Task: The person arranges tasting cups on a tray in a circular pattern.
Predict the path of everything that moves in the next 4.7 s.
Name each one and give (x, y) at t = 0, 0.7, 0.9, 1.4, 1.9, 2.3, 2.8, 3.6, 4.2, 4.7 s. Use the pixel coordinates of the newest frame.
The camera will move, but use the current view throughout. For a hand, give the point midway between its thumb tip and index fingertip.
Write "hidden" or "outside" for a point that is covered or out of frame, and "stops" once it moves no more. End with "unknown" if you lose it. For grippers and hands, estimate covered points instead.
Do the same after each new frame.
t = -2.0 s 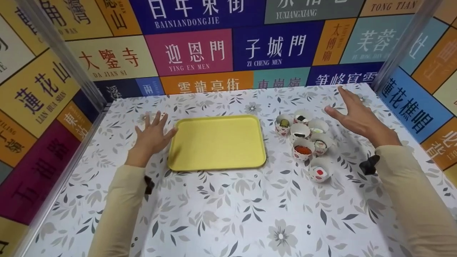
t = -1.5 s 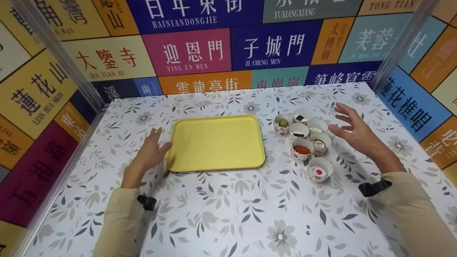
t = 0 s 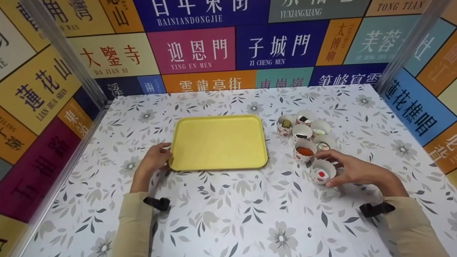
paper cup with red-topped white food: (323, 172) (323, 171) (322, 171) (318, 171) (308, 169) (301, 159) (289, 145) (266, 133) (251, 133) (239, 129)
right hand: (323, 166) (321, 167) (321, 167) (318, 166) (306, 165) (299, 155) (289, 140) (269, 129) (254, 128) (242, 125)

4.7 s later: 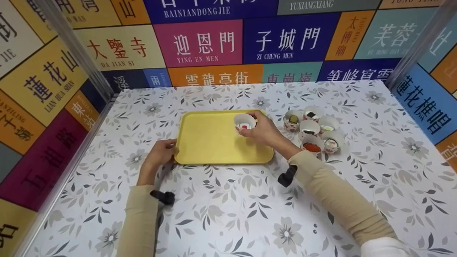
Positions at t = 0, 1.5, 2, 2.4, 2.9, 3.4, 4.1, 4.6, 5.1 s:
paper cup with red-topped white food: (245, 124) (232, 118) (229, 115) (224, 115) stops
right hand: (248, 120) (235, 114) (232, 112) (228, 111) (227, 109) (230, 105) (245, 96) (264, 95) (285, 102)

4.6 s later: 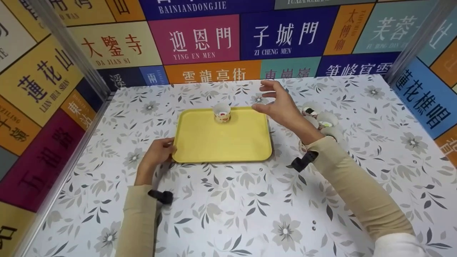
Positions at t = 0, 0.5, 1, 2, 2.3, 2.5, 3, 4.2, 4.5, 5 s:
right hand: (261, 91) (283, 98) (306, 109) (330, 115) (335, 118) (337, 119) (341, 125) (333, 135) stops

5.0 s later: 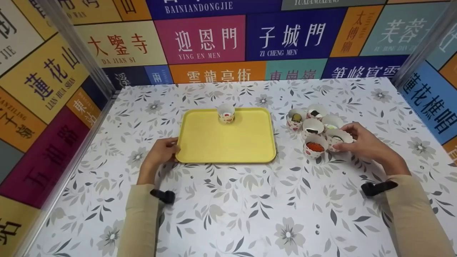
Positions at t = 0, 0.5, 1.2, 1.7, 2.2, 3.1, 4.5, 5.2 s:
paper cup with white sushi roll: (338, 140) (339, 134) (335, 130) (320, 131) (308, 126) (280, 117) (252, 114) (246, 117)
right hand: (340, 135) (341, 129) (337, 125) (325, 126) (312, 120) (284, 112) (256, 110) (250, 113)

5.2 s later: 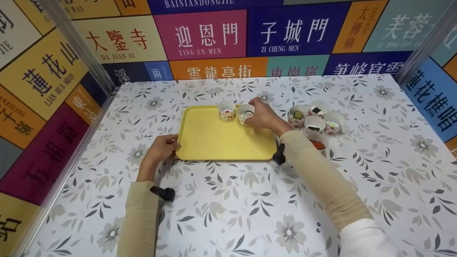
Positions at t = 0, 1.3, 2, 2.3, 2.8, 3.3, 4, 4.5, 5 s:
right hand: (251, 110) (247, 109) (258, 104) (270, 104) (287, 106) (300, 109) (318, 122) (325, 132) (326, 136)

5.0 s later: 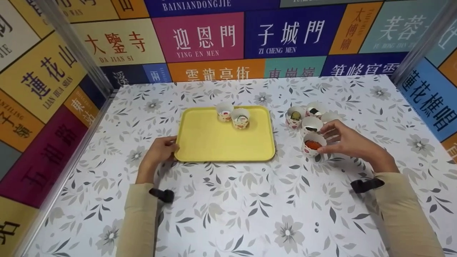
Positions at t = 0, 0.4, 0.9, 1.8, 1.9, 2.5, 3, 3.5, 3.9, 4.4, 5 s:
paper cup with orange-red food: (313, 144) (314, 144) (314, 144) (314, 144) (314, 144) (314, 145) (313, 145) (311, 143) (305, 141) (297, 138) (282, 131)
right hand: (324, 137) (323, 139) (321, 142) (317, 142) (317, 142) (316, 142) (315, 142) (313, 139) (307, 139) (299, 135) (285, 127)

